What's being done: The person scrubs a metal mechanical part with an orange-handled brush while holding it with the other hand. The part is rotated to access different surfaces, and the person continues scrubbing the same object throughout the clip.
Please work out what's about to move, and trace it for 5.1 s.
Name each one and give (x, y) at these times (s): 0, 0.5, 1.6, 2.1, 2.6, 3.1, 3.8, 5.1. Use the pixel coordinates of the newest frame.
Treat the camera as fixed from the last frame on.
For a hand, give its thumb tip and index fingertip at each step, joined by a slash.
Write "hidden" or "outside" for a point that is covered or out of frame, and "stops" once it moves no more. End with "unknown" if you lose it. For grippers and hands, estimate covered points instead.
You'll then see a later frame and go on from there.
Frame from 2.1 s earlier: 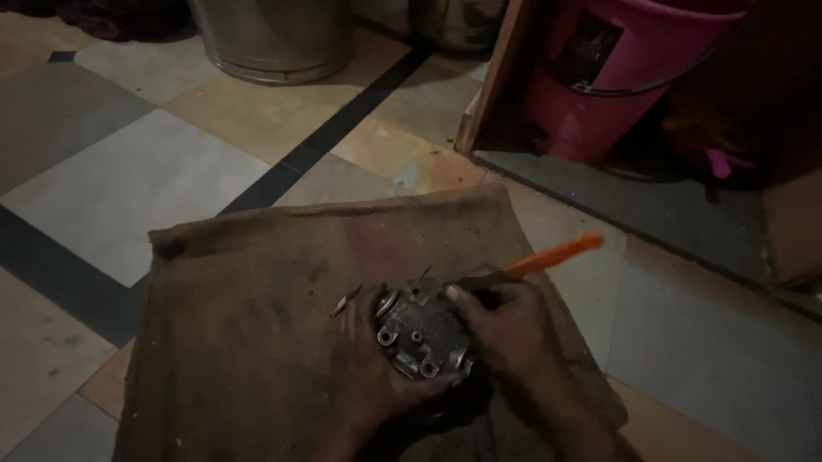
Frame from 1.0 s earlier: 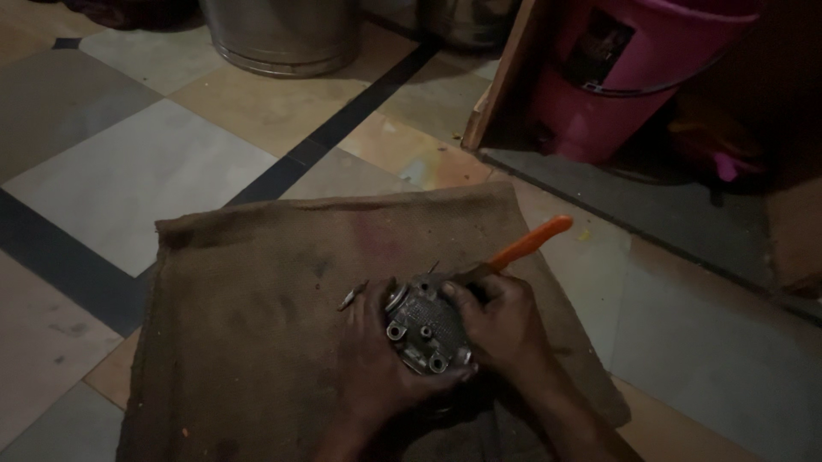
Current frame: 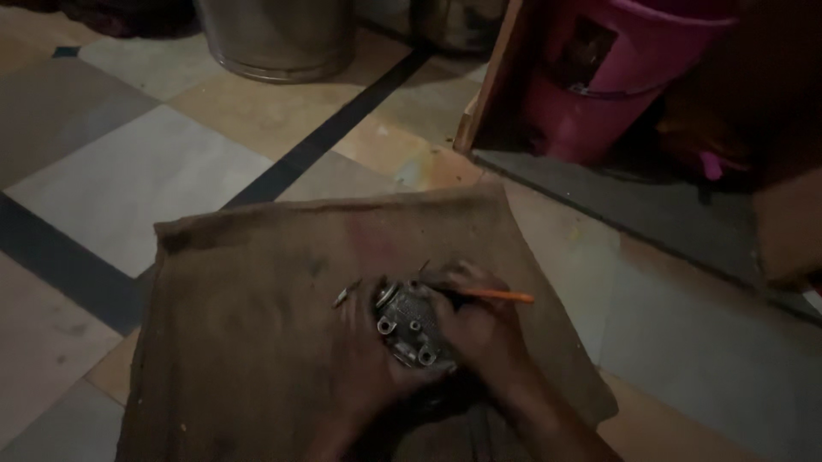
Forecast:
orange-handled tool: (483, 293) (558, 267) hidden hidden hidden hidden hidden hidden
right hand: (434, 290)/(441, 272) (500, 292)/(510, 309) (484, 344)/(457, 301) (481, 337)/(460, 304) (478, 336)/(460, 304) (470, 332)/(449, 301) (467, 333)/(453, 308) (470, 342)/(449, 306)

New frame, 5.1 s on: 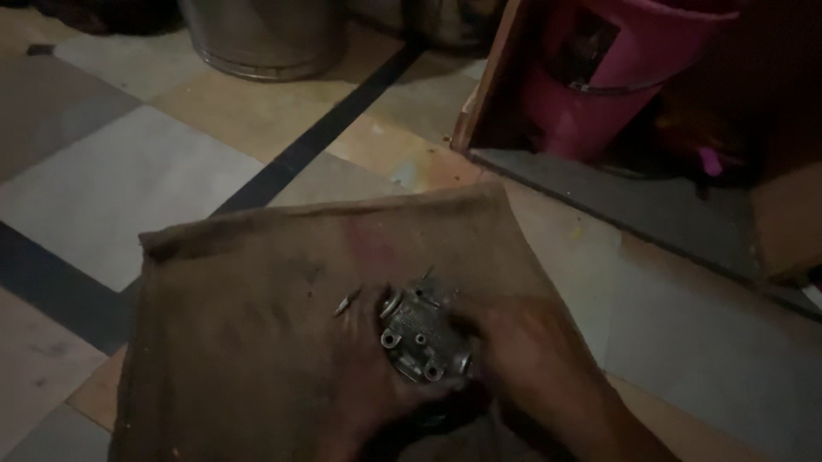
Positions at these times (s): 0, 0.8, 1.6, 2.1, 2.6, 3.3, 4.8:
right hand: (478, 358)/(454, 319) (484, 347)/(475, 323) (504, 346)/(482, 316) (487, 345)/(465, 310) (483, 352)/(457, 312) (491, 349)/(463, 308) (480, 341)/(453, 303)

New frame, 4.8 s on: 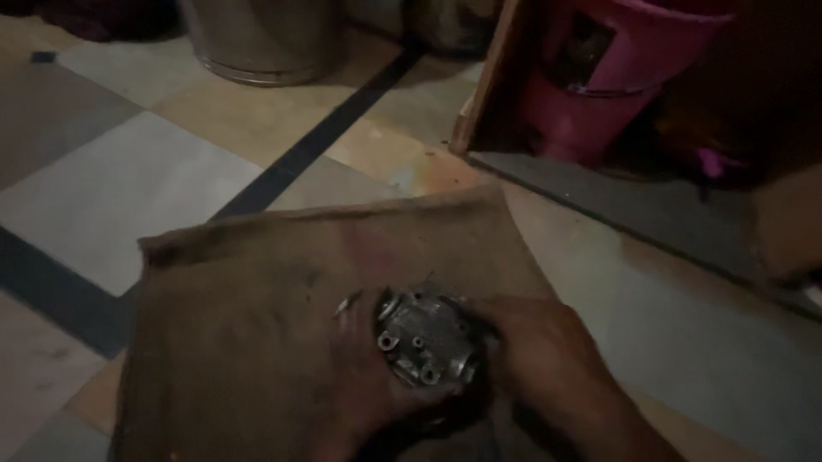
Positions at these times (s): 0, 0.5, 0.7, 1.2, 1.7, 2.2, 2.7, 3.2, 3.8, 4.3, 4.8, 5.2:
right hand: (478, 344)/(451, 306) (477, 347)/(456, 309) (494, 347)/(469, 315) (482, 342)/(466, 310) (473, 342)/(448, 305) (479, 346)/(454, 304) (483, 341)/(451, 297) (494, 353)/(478, 310) (483, 358)/(465, 316) (482, 343)/(460, 308) (491, 353)/(472, 322) (572, 303)/(534, 254)

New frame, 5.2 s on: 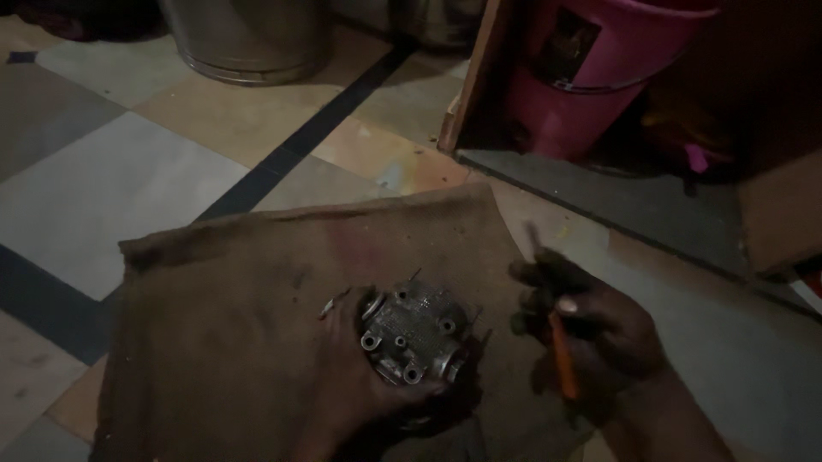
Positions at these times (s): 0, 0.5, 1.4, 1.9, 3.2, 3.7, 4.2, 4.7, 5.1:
orange-handled tool: (555, 331) (566, 336) (530, 313) (522, 318) (531, 304) (524, 311) (527, 330) (530, 297) (524, 293)
right hand: (557, 298)/(519, 249) (495, 302)/(494, 318) (461, 308)/(459, 310) (452, 310)/(450, 305) (453, 308)/(459, 302) (447, 312)/(449, 311) (449, 315)/(465, 298) (452, 321)/(461, 320) (444, 315)/(446, 307)

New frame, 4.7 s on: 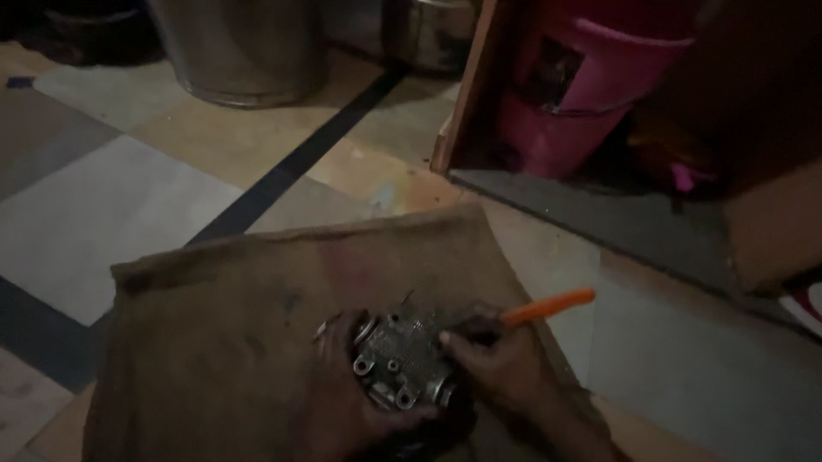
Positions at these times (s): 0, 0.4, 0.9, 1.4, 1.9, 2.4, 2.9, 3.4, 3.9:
orange-handled tool: (521, 314) (516, 311) (512, 295) (513, 297) (511, 305) (514, 305) (508, 303) (516, 314) (515, 317)
right hand: (444, 340)/(454, 339) (436, 334)/(439, 326) (441, 328)/(444, 326) (435, 331)/(439, 327) (438, 339)/(437, 337) (443, 338)/(442, 340) (435, 345)/(437, 341) (443, 340)/(443, 341) (446, 353)/(447, 348)

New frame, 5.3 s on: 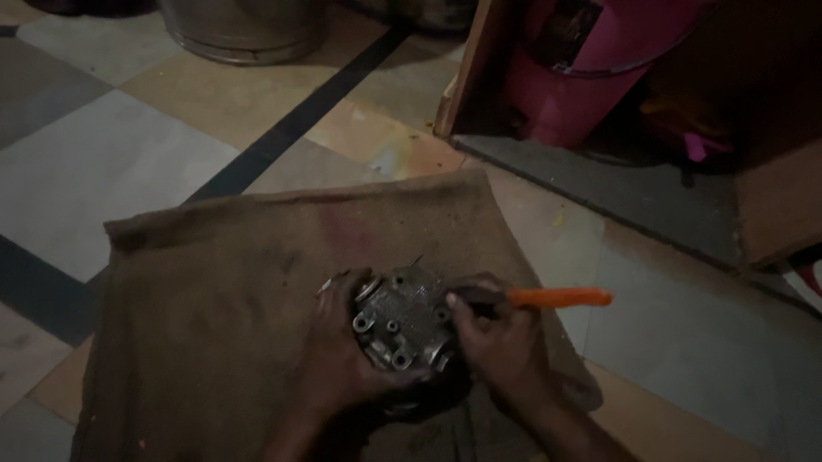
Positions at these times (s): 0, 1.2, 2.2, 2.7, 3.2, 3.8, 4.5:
orange-handled tool: (527, 298) (519, 287) (506, 292) (510, 280) (489, 280) (497, 293) (532, 293)
left hand: (424, 375)/(362, 273) (420, 372)/(357, 271) (422, 376)/(356, 278) (421, 375)/(356, 273) (425, 377)/(356, 274) (423, 377)/(356, 273) (355, 311)/(341, 301)
right hand: (457, 307)/(455, 292) (442, 315)/(443, 310) (430, 312)/(437, 307) (425, 314)/(430, 314) (414, 318)/(419, 308) (414, 329)/(418, 325) (489, 282)/(468, 301)

